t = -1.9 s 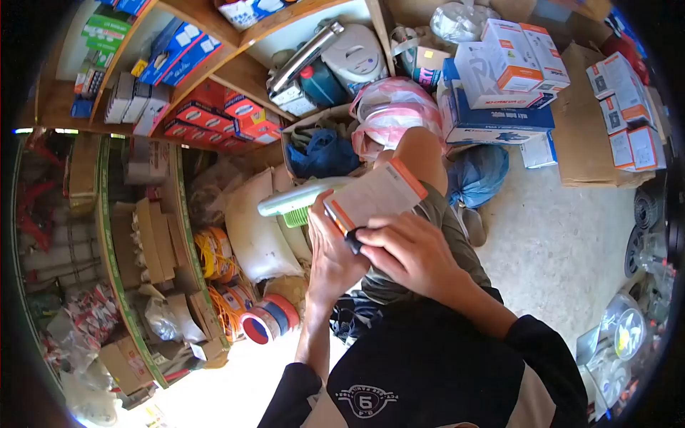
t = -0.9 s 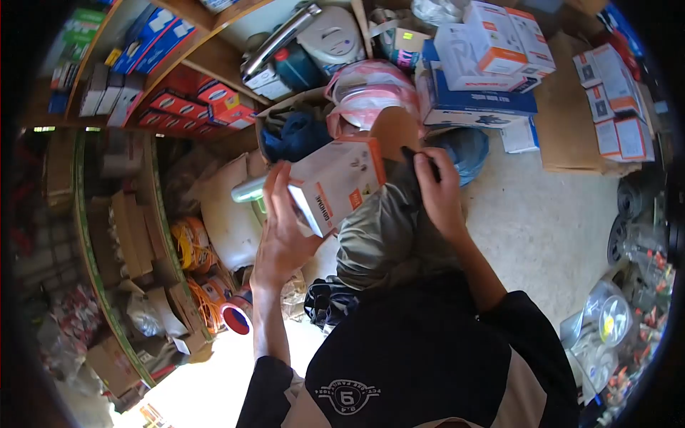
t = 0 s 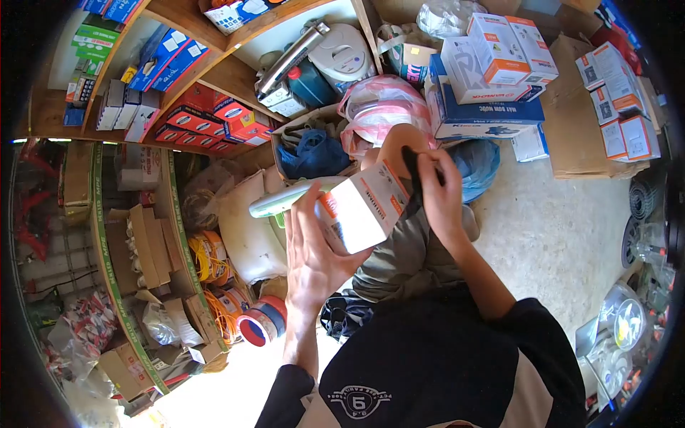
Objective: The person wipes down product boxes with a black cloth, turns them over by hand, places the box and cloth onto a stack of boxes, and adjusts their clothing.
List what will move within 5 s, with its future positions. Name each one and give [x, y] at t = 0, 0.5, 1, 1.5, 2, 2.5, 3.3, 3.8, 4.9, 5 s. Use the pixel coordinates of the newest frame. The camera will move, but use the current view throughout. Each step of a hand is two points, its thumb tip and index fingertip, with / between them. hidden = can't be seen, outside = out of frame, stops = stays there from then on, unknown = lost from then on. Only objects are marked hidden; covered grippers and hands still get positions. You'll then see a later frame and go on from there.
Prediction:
white and orange light bulb box: [362, 209] [393, 180] [372, 210] [366, 189] [370, 174] [379, 196] [363, 183] [322, 227] [316, 266] [315, 260]
black cloth: [414, 177] [353, 207] [358, 201] [358, 207] [360, 201] [365, 159] [400, 163] [442, 211] [371, 264] [360, 256]
left hand: [365, 241]/[316, 183] [395, 213]/[367, 168] [395, 213]/[348, 172] [397, 207]/[347, 173] [388, 200]/[329, 166] [406, 218]/[341, 168] [387, 207]/[327, 168] [326, 268]/[269, 230] [315, 300]/[266, 263] [321, 290]/[271, 251]
right hand: [421, 160]/[418, 158] [369, 220]/[372, 217] [361, 198]/[364, 179] [368, 192]/[378, 188] [373, 213]/[380, 210] [372, 166]/[380, 158] [380, 170]/[381, 157] [444, 198]/[438, 198] [366, 262]/[368, 248] [348, 261]/[353, 242]

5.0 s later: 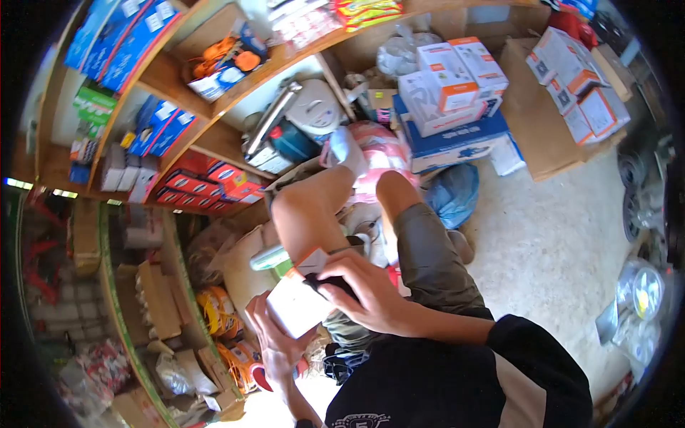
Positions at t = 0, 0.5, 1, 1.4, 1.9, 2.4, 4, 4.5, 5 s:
white and orange light bulb box: [303, 296] [314, 285] [411, 186] [611, 78] [624, 73] [624, 83] stops
white and orange light bulb box: [481, 66] [481, 66] [481, 66] [481, 66] [481, 66] [481, 66] [500, 64] [469, 66] [415, 74]
black cloth: [332, 286] [369, 243] [483, 241] [625, 157] [632, 115] [626, 126] [513, 109] [500, 125] [472, 158]
left hand: [313, 323]/[264, 291] [306, 302]/[270, 274] [355, 202]/[386, 191] [362, 171]/[366, 123] [360, 193]/[366, 169] [366, 204]/[373, 179] [339, 170]/[332, 154] unknown
right hand: [323, 290]/[324, 275] [370, 223]/[363, 229] [445, 269]/[465, 185] [630, 117]/[632, 123] [632, 90]/[634, 109] [623, 95]/[645, 124] [513, 83]/[524, 75] unknown

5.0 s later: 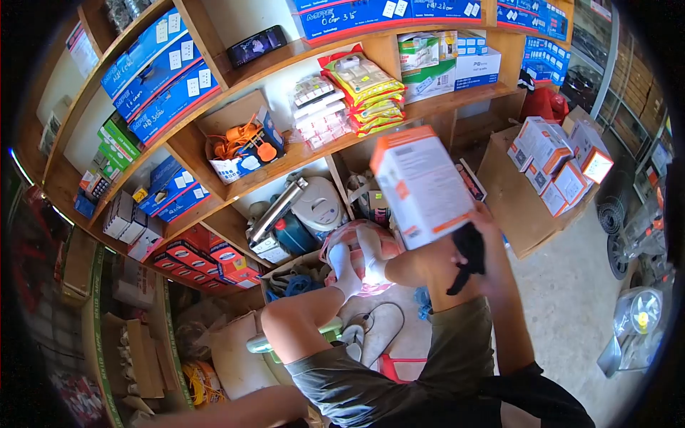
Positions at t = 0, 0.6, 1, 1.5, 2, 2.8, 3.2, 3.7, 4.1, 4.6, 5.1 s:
white and orange light bulb box: [422, 186] [293, 207] [306, 230] [323, 251] [341, 249] [327, 249] [316, 245] [328, 244] [339, 250] [321, 244] [340, 247]
black cloth: [468, 253] [344, 230] [360, 208] [324, 224] [337, 220] [329, 219] [317, 223] [332, 198] [340, 191] [332, 232] [335, 199]
right hand: [470, 212]/[458, 205] [327, 200]/[329, 203] [355, 183]/[351, 190] [328, 226]/[315, 210] [334, 224]/[321, 206] [335, 220]/[323, 205] [325, 225]/[311, 208] [335, 201]/[326, 191] [341, 196]/[335, 180] [333, 231]/[321, 218] [337, 205]/[325, 193]

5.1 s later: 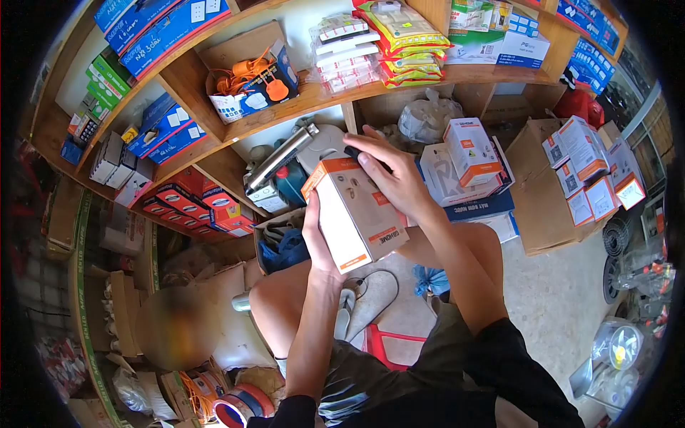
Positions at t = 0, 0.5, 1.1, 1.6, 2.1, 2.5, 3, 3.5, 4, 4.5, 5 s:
white and orange light bulb box: [354, 214] [326, 209] [335, 208] [322, 208] [339, 210] [349, 213] [356, 221] [351, 211] [329, 207] stops
black cloth: [359, 155] [355, 212] [378, 186] [385, 186] [385, 180] [361, 189] [358, 167] [355, 162] [354, 190] [345, 175] [358, 191]
left hand: [308, 192]/[343, 177] [293, 190]/[328, 173] [289, 190]/[330, 171] [269, 199]/[305, 166] [302, 190]/[336, 175] [306, 188]/[340, 168] [322, 190]/[352, 180] [320, 191]/[350, 182] [306, 182]/[330, 172] [293, 179]/[328, 167] [288, 187]/[322, 171]
right hand: [360, 164]/[347, 146] [354, 217]/[341, 199] [376, 167]/[368, 164] [391, 170]/[381, 171] [399, 158]/[375, 161] [359, 203]/[342, 183] [365, 173]/[350, 147] [362, 171]/[350, 155] [352, 199]/[347, 174] [344, 204]/[336, 165] [354, 202]/[344, 179]

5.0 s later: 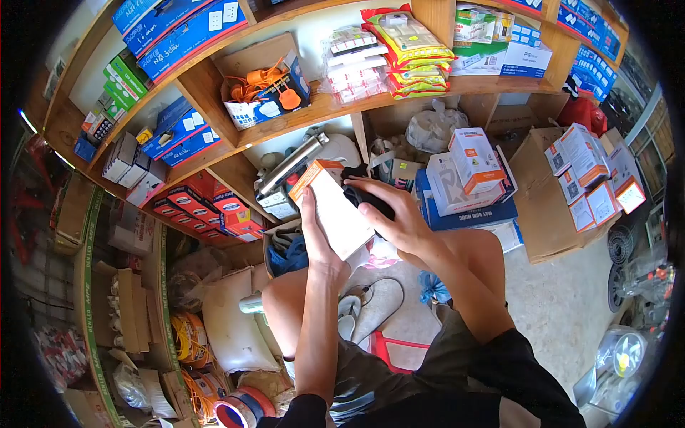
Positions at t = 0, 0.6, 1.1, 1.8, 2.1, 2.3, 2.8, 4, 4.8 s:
white and orange light bulb box: [335, 210] [358, 212] [365, 217] [340, 209] [333, 211] [343, 212] [352, 206] [379, 188] [368, 192]
black cloth: [366, 195] [391, 193] [373, 169] [364, 188] [360, 195] [369, 192] [390, 187] [422, 205] [418, 198]
left hand: [301, 189]/[333, 176] [324, 190]/[361, 180] [329, 193]/[359, 183] [335, 202]/[285, 177] [315, 193]/[283, 179] [326, 205]/[299, 178] [321, 193]/[321, 181] [401, 211]/[362, 164] [394, 206]/[343, 164]
right hand: [362, 205]/[353, 183] [400, 174]/[390, 181] [370, 171]/[356, 145] [364, 193]/[352, 179] [366, 198]/[354, 182] [369, 187]/[357, 179] [385, 182]/[381, 166] [421, 168]/[402, 166] [418, 170]/[404, 165]

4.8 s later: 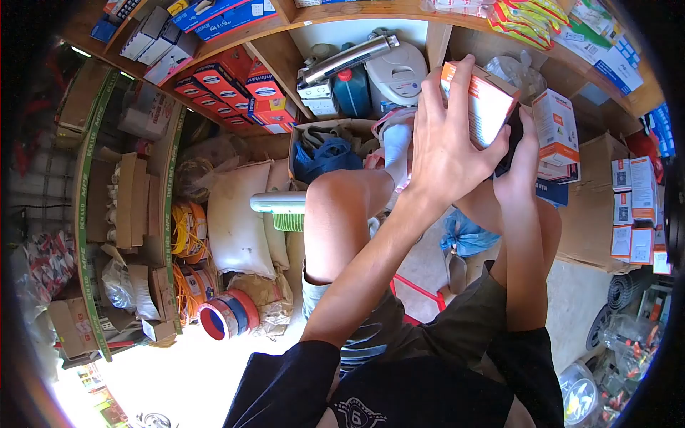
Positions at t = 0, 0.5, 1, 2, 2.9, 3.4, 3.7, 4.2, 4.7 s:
white and orange light bulb box: [478, 105] [480, 105] [464, 132] [485, 105] [418, 87] [423, 90] [446, 107] [457, 104] [474, 129]
black cloth: [511, 139] [510, 141] [514, 124] [520, 121] [477, 111] [489, 101] [490, 132] [500, 123] [503, 74]
left hand: [498, 135]/[462, 57] [496, 132]/[465, 58] [469, 98]/[428, 65] [490, 103]/[430, 58] [404, 79]/[422, 70] [411, 84]/[428, 76] [411, 81]/[446, 70] [425, 90]/[447, 89] [446, 101]/[466, 101]
right hand: [523, 108]/[505, 97] [527, 109]/[508, 96] [512, 118]/[511, 82] [538, 91]/[520, 74] [471, 121]/[484, 84] [488, 116]/[501, 77] [509, 107]/[485, 85] [504, 126]/[501, 89] [510, 82]/[505, 53]

